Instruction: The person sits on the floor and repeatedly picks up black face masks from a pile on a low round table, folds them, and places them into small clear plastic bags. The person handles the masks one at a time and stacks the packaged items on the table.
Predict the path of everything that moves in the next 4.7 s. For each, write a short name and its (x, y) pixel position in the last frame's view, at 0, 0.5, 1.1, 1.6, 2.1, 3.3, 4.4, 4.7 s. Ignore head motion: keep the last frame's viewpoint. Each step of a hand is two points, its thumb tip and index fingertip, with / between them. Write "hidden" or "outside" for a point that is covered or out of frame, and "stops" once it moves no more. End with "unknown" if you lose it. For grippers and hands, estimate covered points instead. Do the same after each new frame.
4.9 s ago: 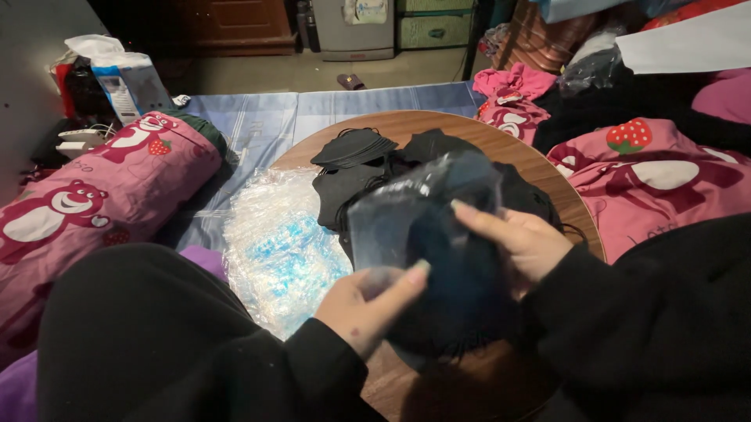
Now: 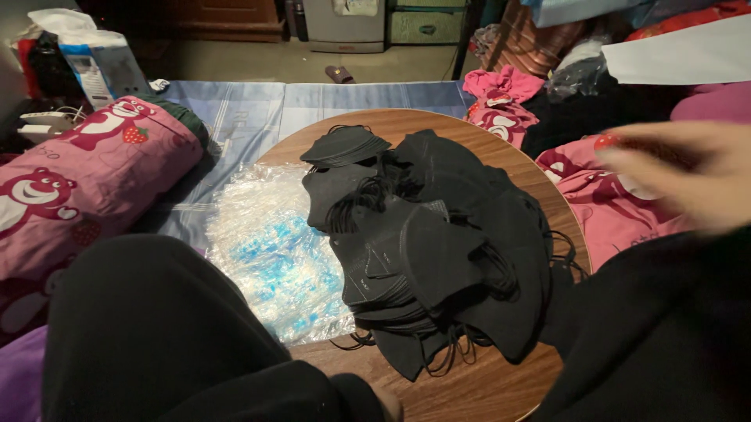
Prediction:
bunch of black face masks: (444, 256) (444, 256) (438, 253) (454, 253) (430, 300) (421, 312) (427, 285) (427, 285)
right hand: (615, 174)/(610, 145) (439, 274)/(446, 213) (444, 276)/(451, 229) (461, 249)/(473, 214) (437, 280)/(421, 255) (458, 232)/(472, 222) (439, 260)/(429, 242) (437, 261)/(430, 242)

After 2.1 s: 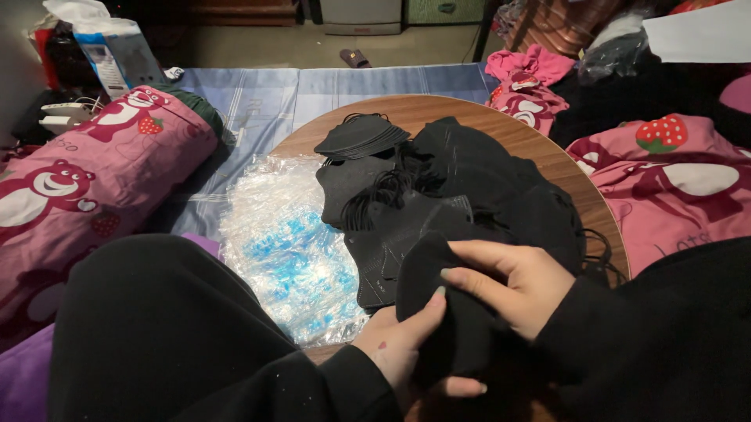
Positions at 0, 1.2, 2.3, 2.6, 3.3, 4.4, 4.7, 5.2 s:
bunch of black face masks: (448, 302) (439, 313) (445, 288) (445, 287) (433, 281) (400, 266) (399, 268) (399, 272)
black face mask: hidden hidden hidden hidden hidden (443, 223) (442, 224) (482, 207)
left hand: (435, 292)/(458, 318) (429, 304)/(437, 329) (438, 279)/(447, 328) (436, 279)/(449, 320) (399, 264)/(419, 305) (369, 254)/(395, 295) stops
right hand: (456, 282)/(439, 255) (478, 229)/(494, 218) (459, 261)/(448, 242) (457, 263)/(449, 241) (454, 271)/(471, 260) (463, 234)/(472, 214) (468, 236)/(475, 221) (522, 187)/(538, 175)

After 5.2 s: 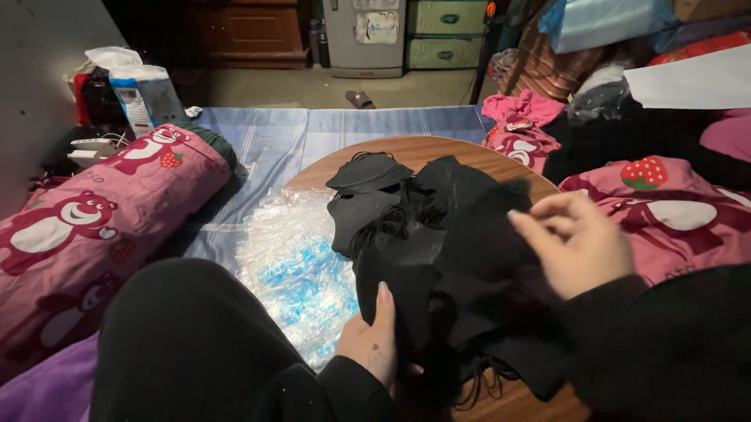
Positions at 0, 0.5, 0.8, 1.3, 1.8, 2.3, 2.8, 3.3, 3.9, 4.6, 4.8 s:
bunch of black face masks: (405, 305) (427, 308) (462, 313) (457, 318) (457, 325) (440, 324) (397, 298) (416, 309) (420, 310) (449, 323) (451, 325)
black face mask: (483, 244) (468, 282) hidden hidden hidden hidden hidden hidden hidden hidden hidden
black face mask: hidden hidden hidden hidden hidden hidden (462, 267) (460, 272) (480, 265) hidden hidden
left hand: (383, 287)/(404, 324) (426, 281)/(434, 315) (451, 300)/(459, 341) (444, 300)/(454, 337) (450, 317)/(454, 340) (405, 284)/(425, 333) (357, 276)/(404, 310) (378, 279)/(420, 326) (401, 281)/(410, 316) (445, 300)/(452, 342) (444, 305)/(453, 346)
right hand: (520, 226)/(534, 215) (478, 265)/(478, 240) (464, 285)/(452, 262) (461, 289)/(448, 269) (449, 298)/(432, 249) (462, 309)/(457, 269) (470, 297)/(472, 247) (475, 299)/(473, 252) (517, 232)/(517, 219) (456, 292)/(443, 268) (455, 294)/(442, 271)

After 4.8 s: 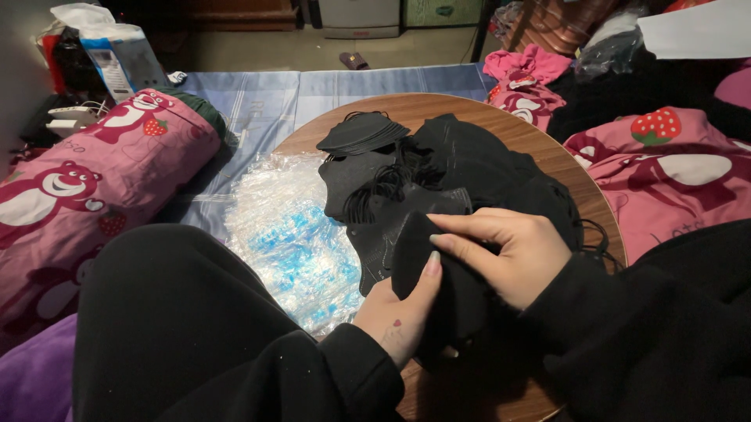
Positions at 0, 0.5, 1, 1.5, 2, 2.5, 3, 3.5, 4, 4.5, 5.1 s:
bunch of black face masks: (442, 279) (444, 292) (437, 292) (404, 258) (450, 281) (434, 287) (426, 279) (440, 278) (440, 285) (428, 284) (413, 271)
black face mask: hidden hidden hidden hidden (466, 222) (522, 157) (448, 259) hidden hidden hidden hidden
left hand: (435, 258)/(444, 301) (434, 285)/(439, 304) (423, 256)/(437, 309) (365, 230)/(408, 275) (430, 249)/(436, 317) (408, 248)/(421, 306) (403, 242)/(413, 273) (432, 262)/(440, 292) (436, 295)/(441, 295) (403, 248)/(423, 291) (384, 240)/(402, 284)
right hand: (446, 247)/(433, 225) (432, 277)/(411, 220) (435, 277)/(413, 218) (470, 239)/(473, 225) (487, 252)/(475, 223) (553, 155)/(575, 137) (454, 247)/(452, 220) (451, 248)/(439, 234) (434, 291)/(405, 244) (456, 281)/(440, 225) (477, 259)/(476, 212)

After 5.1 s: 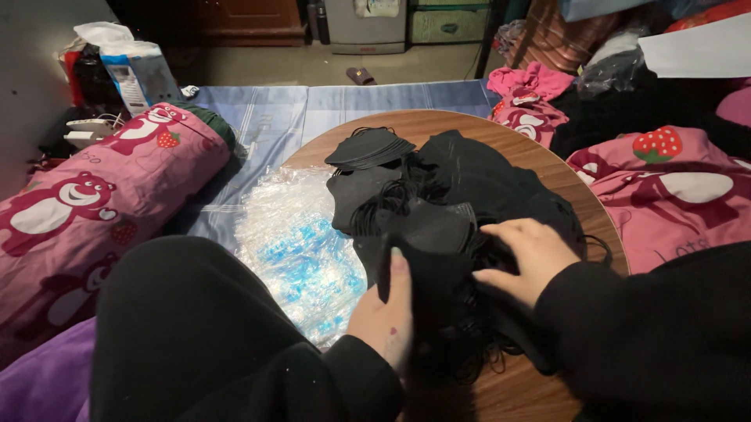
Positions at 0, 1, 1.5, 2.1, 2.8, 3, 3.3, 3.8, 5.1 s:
bunch of black face masks: (425, 287) (455, 312) (467, 333) (470, 340) (470, 339) (471, 340) (460, 308) (394, 276) (385, 271)
small stack of black face masks: hidden (415, 250) (415, 250) (415, 250) (415, 250) (415, 250) (415, 250) (432, 234) (437, 222)
left hand: (397, 256)/(413, 300) (452, 293)/(454, 342) (473, 324)/(455, 380) (480, 332)/(458, 392) (481, 330)/(456, 392) (481, 330)/(453, 394) (456, 289)/(433, 337) (349, 250)/(394, 313) (331, 253)/(373, 308)
right hand: (487, 276)/(487, 230) (472, 287)/(438, 243) (450, 282)/(458, 270) (457, 274)/(465, 244) (462, 270)/(466, 234) (459, 270)/(464, 237) (463, 263)/(471, 232) (471, 257)/(477, 232) (461, 243)/(451, 229)

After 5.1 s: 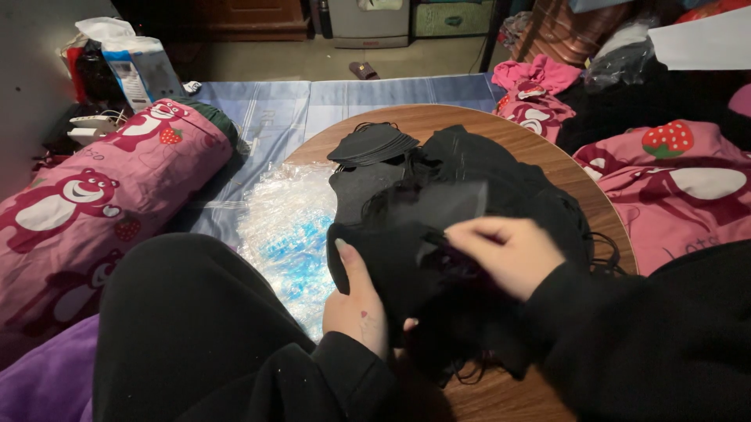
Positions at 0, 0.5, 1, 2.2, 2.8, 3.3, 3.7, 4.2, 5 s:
bunch of black face masks: (385, 267) (341, 248) (383, 265) (444, 292) (451, 305) (450, 306) (453, 308) (429, 294) (447, 284)
small stack of black face masks: (437, 217) (434, 237) stops
black face mask: hidden hidden hidden hidden hidden (446, 239) (500, 180) (472, 223) hidden
left hand: (330, 250)/(373, 304) (291, 242)/(357, 279) (379, 252)/(384, 279) (434, 304)/(433, 302) (461, 314)/(455, 347) (462, 314)/(453, 355) (443, 285)/(442, 315) (398, 251)/(413, 286) (436, 272)/(445, 297)
right hand: (461, 239)/(452, 224) (479, 236)/(502, 194) (468, 242)/(454, 226) (430, 283)/(419, 245) (459, 268)/(459, 225) (465, 271)/(464, 238) (531, 182)/(537, 184) (508, 217)/(520, 233) (466, 262)/(450, 235)

